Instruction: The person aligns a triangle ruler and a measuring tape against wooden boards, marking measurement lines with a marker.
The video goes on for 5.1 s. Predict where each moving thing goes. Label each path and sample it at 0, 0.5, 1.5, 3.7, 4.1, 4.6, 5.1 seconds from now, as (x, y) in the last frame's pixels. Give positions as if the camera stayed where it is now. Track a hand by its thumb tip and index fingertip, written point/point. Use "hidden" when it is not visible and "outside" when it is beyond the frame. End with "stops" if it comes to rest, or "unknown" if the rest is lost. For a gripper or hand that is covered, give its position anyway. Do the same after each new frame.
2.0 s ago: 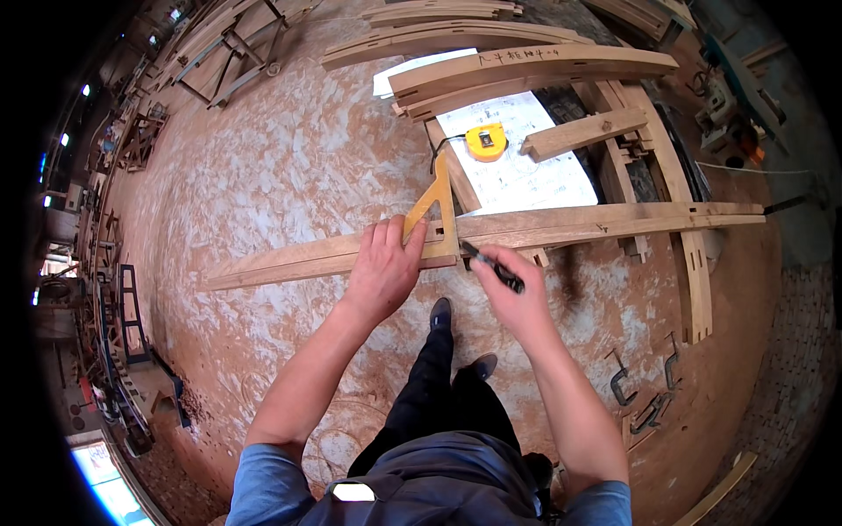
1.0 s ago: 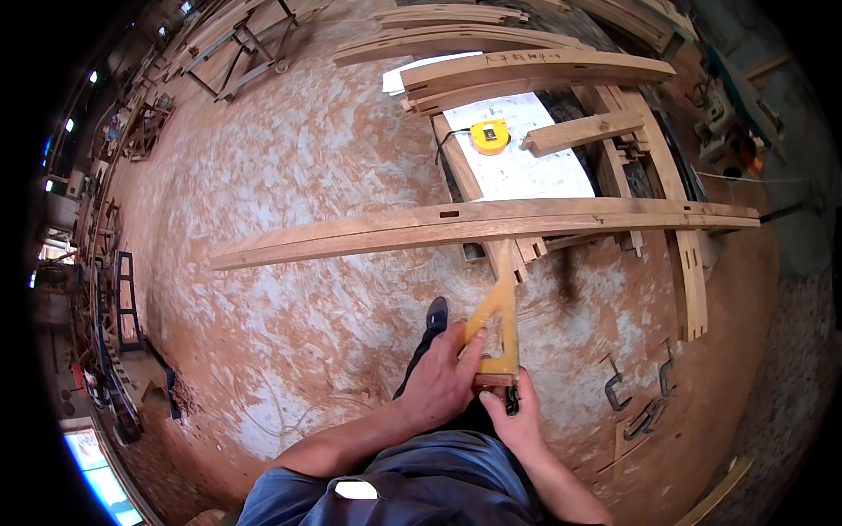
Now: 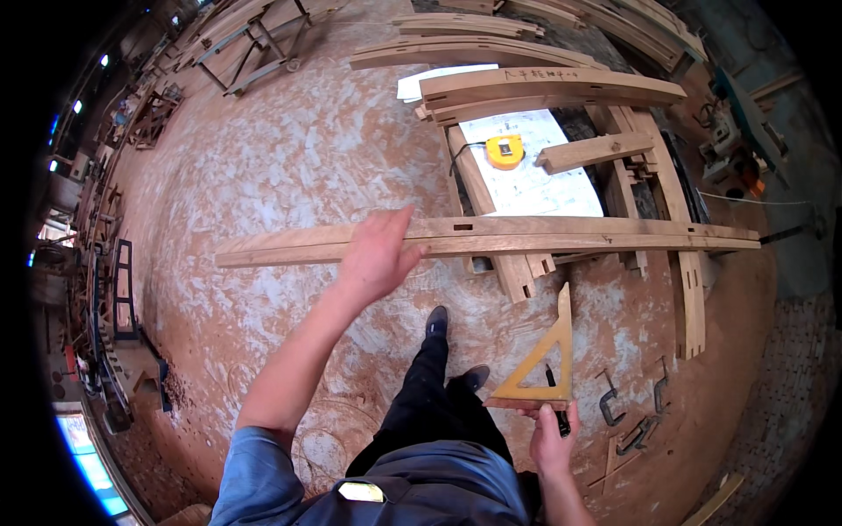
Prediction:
yellow triangle ruler: (546, 364) (543, 364) (553, 346) (659, 224) stops
black marker: (556, 400) (555, 398) (564, 392) (705, 345) stops
left hand: (419, 249)/(410, 208) (422, 242)/(412, 225) (504, 406)/(525, 347) (645, 259)/(651, 243) unknown
right hand: (544, 406)/(546, 395) (540, 405)/(545, 393) (543, 395)/(551, 381) (699, 347)/(700, 338) stops

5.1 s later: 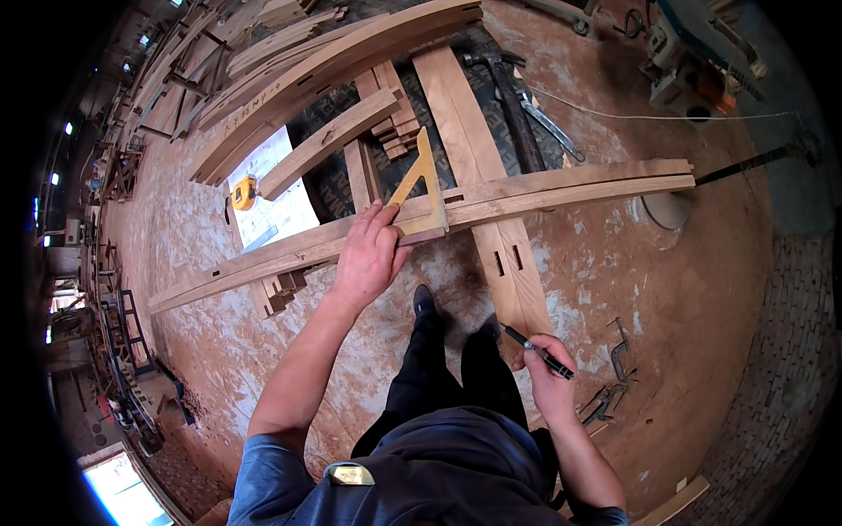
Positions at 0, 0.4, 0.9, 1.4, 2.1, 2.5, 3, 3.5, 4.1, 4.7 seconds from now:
black marker: (538, 351) (538, 351) (537, 351) (537, 350) (523, 283) (484, 216) (483, 230) (530, 265) (541, 277) (521, 249)
left hand: (407, 249)/(396, 232) (406, 249)/(395, 233) (406, 249)/(396, 233) (407, 250)/(396, 232) (405, 249)/(397, 232) (406, 251)/(398, 233) (407, 251)/(399, 234) (410, 250)/(400, 235) (423, 244)/(414, 230) (423, 245)/(413, 230)
right hand: (525, 353)/(528, 340) (526, 353)/(528, 341) (525, 352)/(527, 340) (526, 350)/(527, 340) (510, 281)/(507, 272) (468, 214)/(470, 205) (463, 228)/(468, 219) (517, 260)/(515, 247) (530, 272)/(529, 262) (506, 248)/(504, 235)

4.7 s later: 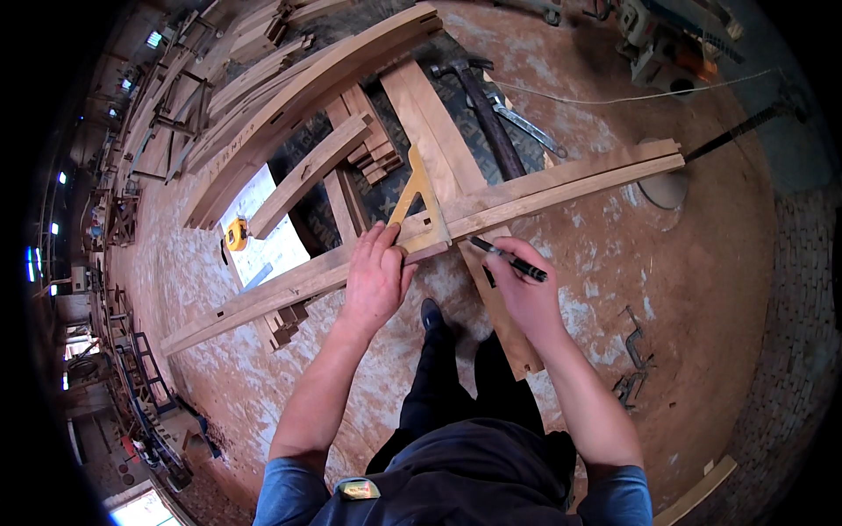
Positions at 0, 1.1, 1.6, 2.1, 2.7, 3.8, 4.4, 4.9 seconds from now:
yellow triangle ruler: (420, 214) (420, 216) (329, 275) (260, 213) (271, 196) (269, 201) (269, 201) hidden
black marker: (508, 259) (505, 288) (597, 343) (565, 333) (528, 328) (459, 325) (307, 332) (165, 328)
yellow tape measure: (237, 234) (237, 234) (237, 234) (237, 234) (233, 230) (275, 409) (356, 469) hidden
left hand: (412, 266)/(399, 253) (414, 266)/(401, 252) (348, 324)/(329, 318) (275, 249)/(260, 241) (269, 228)/(260, 208) (247, 412)/(259, 395) (348, 460)/(356, 459) (292, 457)/(299, 461)
right hand: (491, 260)/(489, 247) (487, 290)/(488, 276) (590, 344)/(590, 330) (559, 332)/(562, 321) (517, 325)/(521, 314) (440, 312)/(448, 327) (305, 341)/(306, 338) (169, 336)/(170, 334)

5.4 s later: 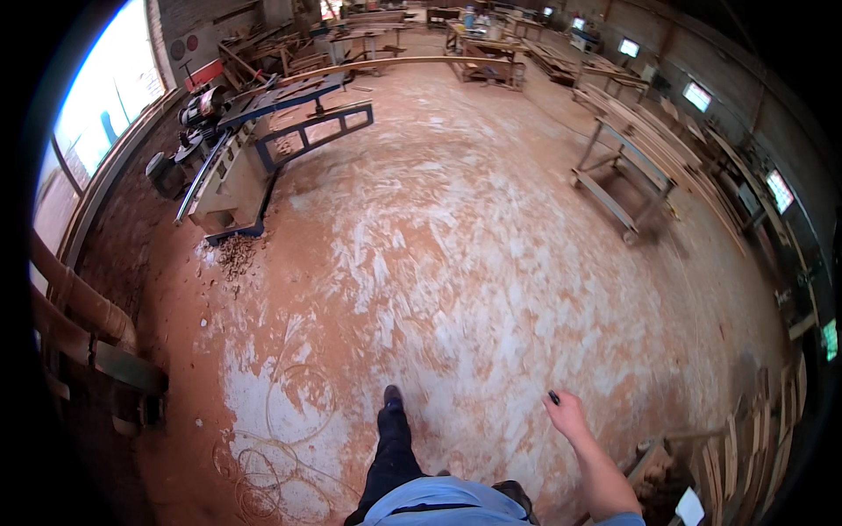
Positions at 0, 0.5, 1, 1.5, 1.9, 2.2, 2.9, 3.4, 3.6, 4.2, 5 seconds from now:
black marker: (554, 397) (566, 405) (586, 244) (598, 192) (572, 104) (541, 70) (505, 47) (484, 40) (474, 39) (414, 39) (394, 37)
yellow tape measure: hidden hidden (413, 267) (483, 135) (537, 86) (535, 63) (498, 53) (465, 53) (447, 56) (408, 47) (369, 41)
left hand: (351, 508)/(347, 517) (342, 301)/(334, 308) (422, 268)/(419, 274) (493, 134)/(485, 140) (541, 88)/(539, 92) (540, 67)/(535, 69) (502, 55)/(497, 60) (467, 54)/(466, 58) (447, 57)/(446, 61) (407, 81)/(410, 83) (368, 43)/(367, 45)
right hand: (545, 400)/(552, 401) (554, 398)/(549, 410) (579, 239)/(577, 242) (591, 189)/(589, 192) (565, 104)/(565, 105) (539, 70)/(537, 71) (505, 47)/(503, 48) (480, 41)/(480, 41) (469, 39)/(470, 39) (412, 40)/(413, 41) (391, 37)/(391, 38)

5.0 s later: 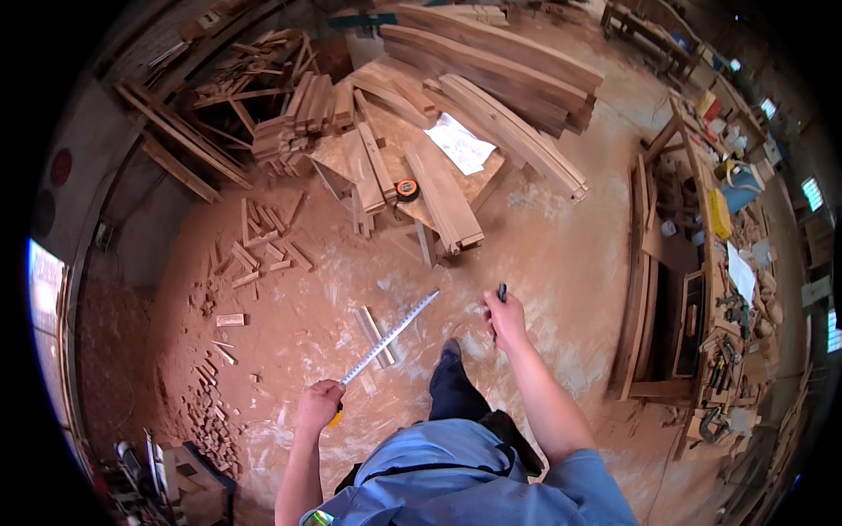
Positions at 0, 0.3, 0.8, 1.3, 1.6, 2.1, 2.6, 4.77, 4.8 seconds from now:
black marker: (500, 305) (487, 275) (485, 274) (485, 277) (485, 281) (486, 283) (489, 282) (472, 358) (460, 365)
yellow tape measure: (334, 413) (343, 352) (345, 292) (345, 289) (337, 278) (284, 289) (281, 272) (538, 523) (545, 525)
left hand: (340, 387)/(340, 393) (353, 326)/(352, 334) (363, 282)/(358, 288) (363, 281)/(358, 287) (355, 271)/(351, 277) (299, 269)/(298, 271) (291, 259)/(290, 264) (516, 525)/(520, 521) outside/(526, 525)
right hand: (486, 294)/(485, 301) (480, 254)/(478, 260) (483, 253)/(480, 259) (484, 256)/(482, 263) (482, 261)/(481, 268) (486, 261)/(484, 269) (489, 260)/(487, 268) (449, 369)/(458, 368) (443, 378)/(452, 376)

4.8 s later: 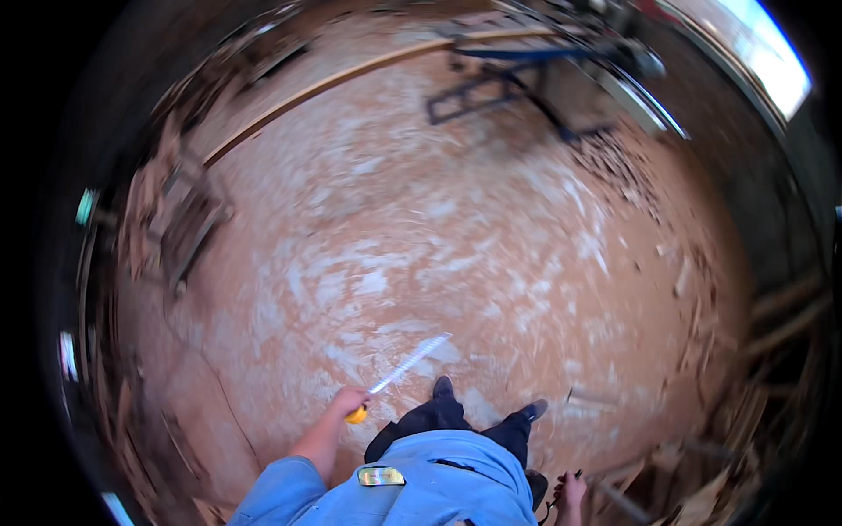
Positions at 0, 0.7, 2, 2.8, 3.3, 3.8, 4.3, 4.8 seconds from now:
black marker: (566, 490) (437, 239) (237, 133) (241, 90) (216, 22) outside outside outside
yellow tape measure: (357, 413) (321, 438) (195, 180) (223, 119) (237, 94) (251, 89) (263, 84) (279, 41)
left hand: (371, 394)/(370, 397) (314, 419)/(320, 422) (200, 170)/(202, 173) (245, 119)/(244, 122) (243, 87)/(243, 90) (233, 105)/(232, 106) (267, 81)/(267, 82) (279, 39)/(280, 40)
right hand: (568, 472)/(563, 478) (424, 239)/(429, 243) (237, 133)/(235, 139) (241, 86)/(243, 90) (209, 24)/(210, 25) outside outside outside

